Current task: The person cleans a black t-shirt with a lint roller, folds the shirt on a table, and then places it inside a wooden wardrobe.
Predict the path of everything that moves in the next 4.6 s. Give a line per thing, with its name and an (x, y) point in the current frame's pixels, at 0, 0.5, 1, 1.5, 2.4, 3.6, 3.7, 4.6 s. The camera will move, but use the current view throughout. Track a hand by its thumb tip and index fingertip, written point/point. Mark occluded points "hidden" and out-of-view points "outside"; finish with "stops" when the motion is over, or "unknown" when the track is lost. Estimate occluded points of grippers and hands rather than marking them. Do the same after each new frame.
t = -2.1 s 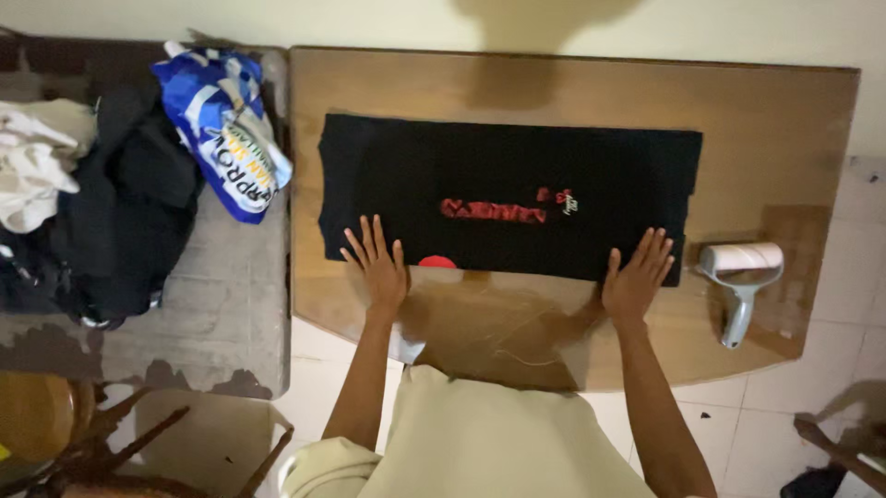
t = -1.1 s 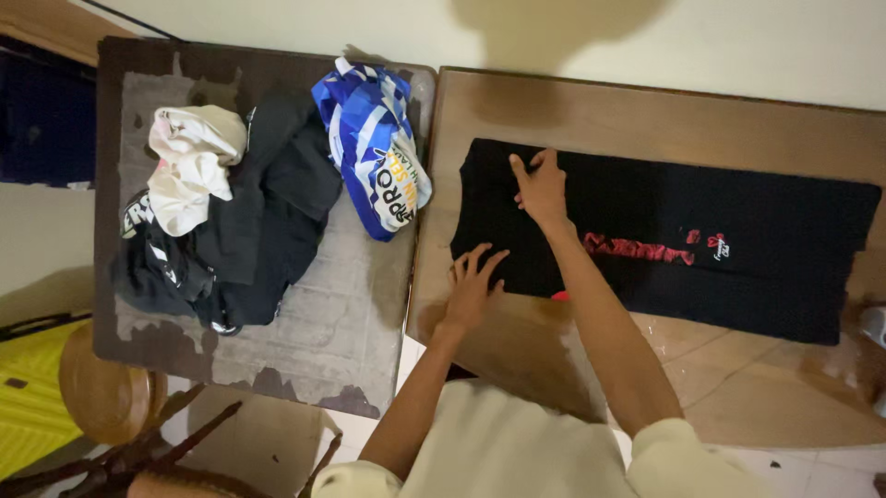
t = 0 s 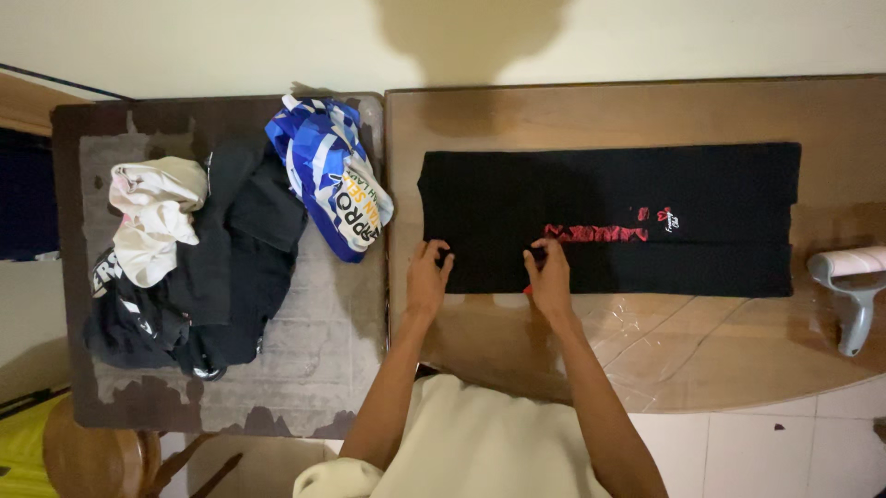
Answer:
black t-shirt with red print: (609, 221) (609, 221) (609, 221) (609, 221) (609, 221) (593, 221) (594, 220) (548, 220)
left hand: (449, 258)/(444, 249) (448, 252)/(442, 246) (444, 182)/(428, 179) (447, 178)/(448, 148) (554, 217)/(565, 186) (776, 193)/(803, 151) (779, 189)/(797, 145) (590, 173)/(572, 169)
right hand: (527, 253)/(537, 245) (497, 220)/(518, 190) (498, 214)/(514, 183) (498, 214)/(513, 182) (615, 234)/(642, 208) (759, 268)/(775, 259) (756, 268)/(771, 262) (598, 265)/(613, 263)

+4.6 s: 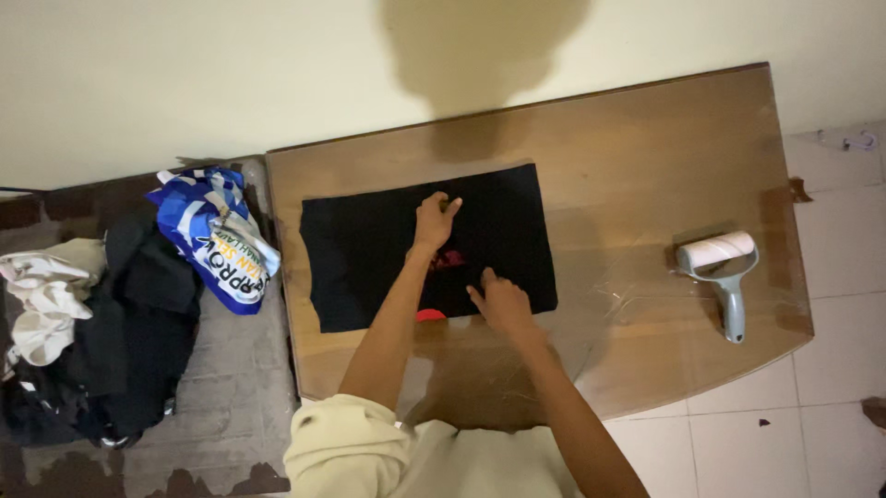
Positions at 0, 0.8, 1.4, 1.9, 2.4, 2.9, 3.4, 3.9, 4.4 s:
black t-shirt with red print: (432, 249) (422, 245) (416, 252) (439, 270) (442, 270) (499, 289) (501, 302) (503, 306) (502, 297)
left hand: (459, 200)/(448, 198) (424, 204)/(413, 175) (498, 292)/(499, 260) (488, 349)/(498, 320) (486, 342)/(487, 321) (452, 390)/(431, 369) (451, 420)/(440, 415) (447, 403)/(435, 390) (448, 326)/(426, 319)
right hand: (468, 287)/(486, 283) (427, 289)/(443, 280) (520, 289)/(531, 284) (542, 304)/(556, 298) (544, 267)/(556, 258) (567, 385)/(579, 387) (574, 400)/(583, 398) (576, 383)/(587, 381) (551, 319)/(565, 309)

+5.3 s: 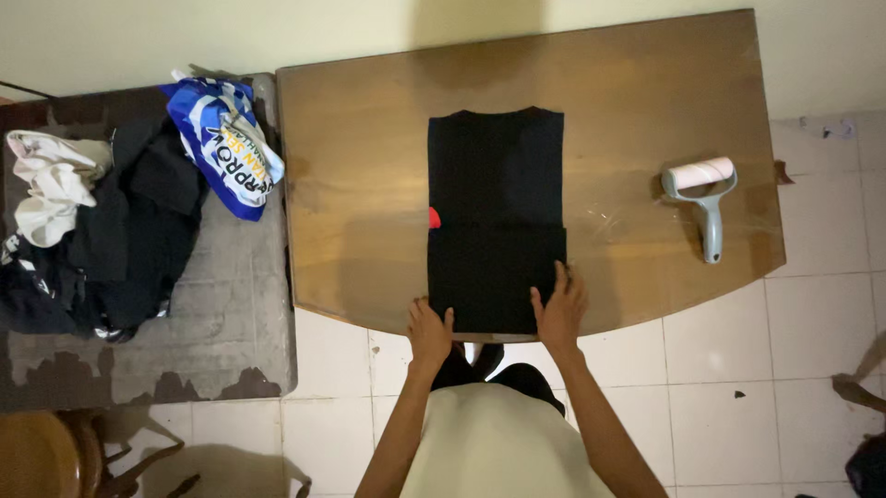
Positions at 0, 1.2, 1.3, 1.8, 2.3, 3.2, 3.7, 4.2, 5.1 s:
black t-shirt with red print: (496, 224) (497, 202) (497, 194) (497, 183) stops
left hand: (450, 309)/(425, 299) (430, 215)/(425, 213) (434, 184)/(433, 185) (439, 135)/(438, 140) (436, 136)/(423, 129) (444, 219)/(424, 184) (444, 142)/(439, 124) (452, 150)/(444, 137) (476, 159)/(473, 129)
right hand: (534, 291)/(558, 265) (577, 219)/(586, 224) (576, 189)/(582, 195) (557, 131)/(561, 135) (555, 128)/(571, 133) (522, 190)/(540, 163) (547, 126)/(554, 117) (547, 133)/(557, 124) (516, 148)/(543, 117)

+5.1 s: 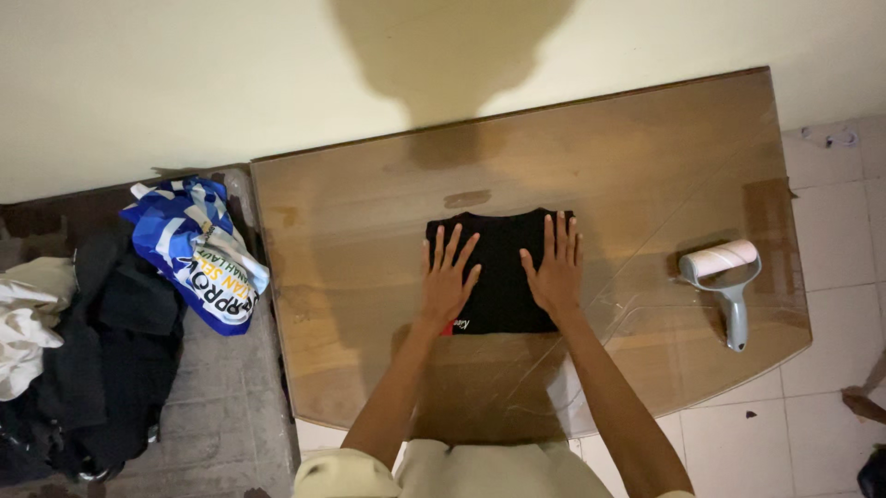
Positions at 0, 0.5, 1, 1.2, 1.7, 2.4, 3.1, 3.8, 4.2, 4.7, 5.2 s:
black t-shirt with red print: (500, 273) (500, 273) (500, 273) (500, 273) (526, 311) (576, 313) (536, 345) (527, 332) (528, 329) (536, 335) (538, 333)
left hand: (480, 265)/(475, 233) (494, 286)/(492, 254) (461, 289)/(448, 262) (461, 299)/(426, 275) (483, 329)/(459, 315) (496, 330)/(502, 319) (453, 336)/(466, 317) (472, 347)/(447, 326) (455, 297)/(445, 299) (468, 302)/(443, 289) (507, 339)/(493, 310)
right hand: (523, 247)/(550, 213) (504, 279)/(514, 247) (530, 280)/(538, 247) (532, 287)/(538, 254) (559, 325)/(565, 292) (548, 352)/(542, 322) (608, 335)/(598, 312) (598, 321)/(605, 309) (589, 282)/(603, 279) (599, 286)/(617, 266) (567, 328)/(593, 295)

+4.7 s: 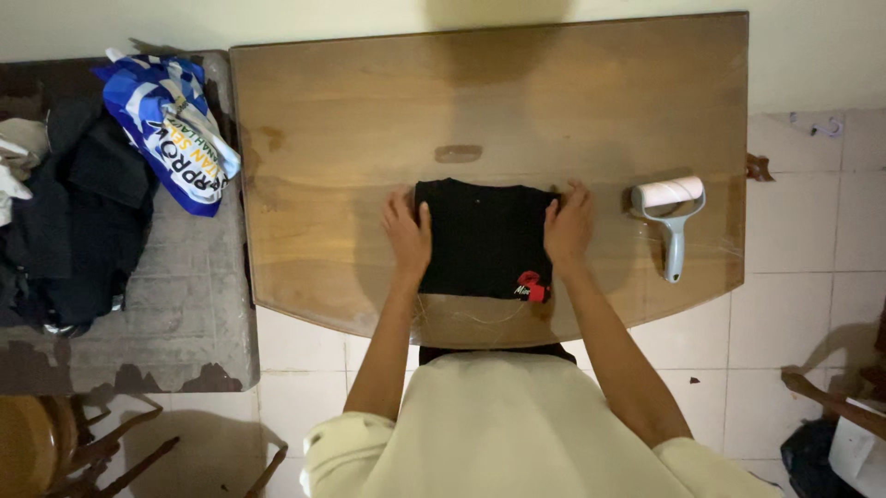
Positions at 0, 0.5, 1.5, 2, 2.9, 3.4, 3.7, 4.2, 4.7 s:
black t-shirt with red print: (486, 241) (485, 234) (485, 245) (559, 401) outside outside outside outside outside
left hand: (425, 203)/(403, 187) (456, 237)/(446, 207) (443, 233)/(437, 206) (527, 333)/(541, 308) outside outside outside outside outside
right hand: (552, 201)/(570, 184) (514, 233)/(543, 205) (536, 259)/(548, 251) (610, 466)/(634, 435) outside outside outside outside outside

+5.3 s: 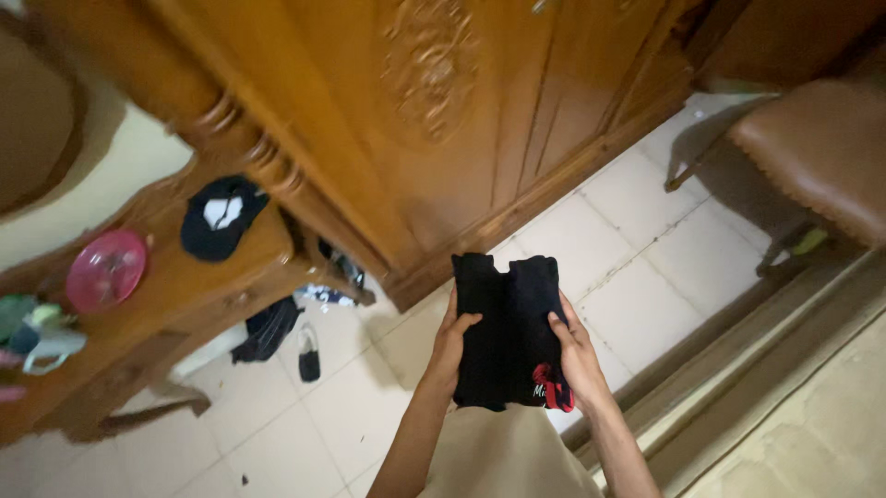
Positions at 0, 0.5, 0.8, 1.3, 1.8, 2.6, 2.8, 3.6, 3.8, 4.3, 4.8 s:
black t-shirt with red print: (509, 332) (647, 209) (750, 143) (801, 42) outside outside outside outside outside stops
left hand: (477, 318)/(462, 280) (616, 201)/(594, 168) (715, 134)/(689, 105) (780, 25)/(743, 9) outside outside outside outside outside outside outside
right hand: (552, 313)/(552, 286) (704, 192)/(693, 176) (817, 117)/(797, 107) (853, 19)/(827, 16) outside outside outside outside outside outside outside

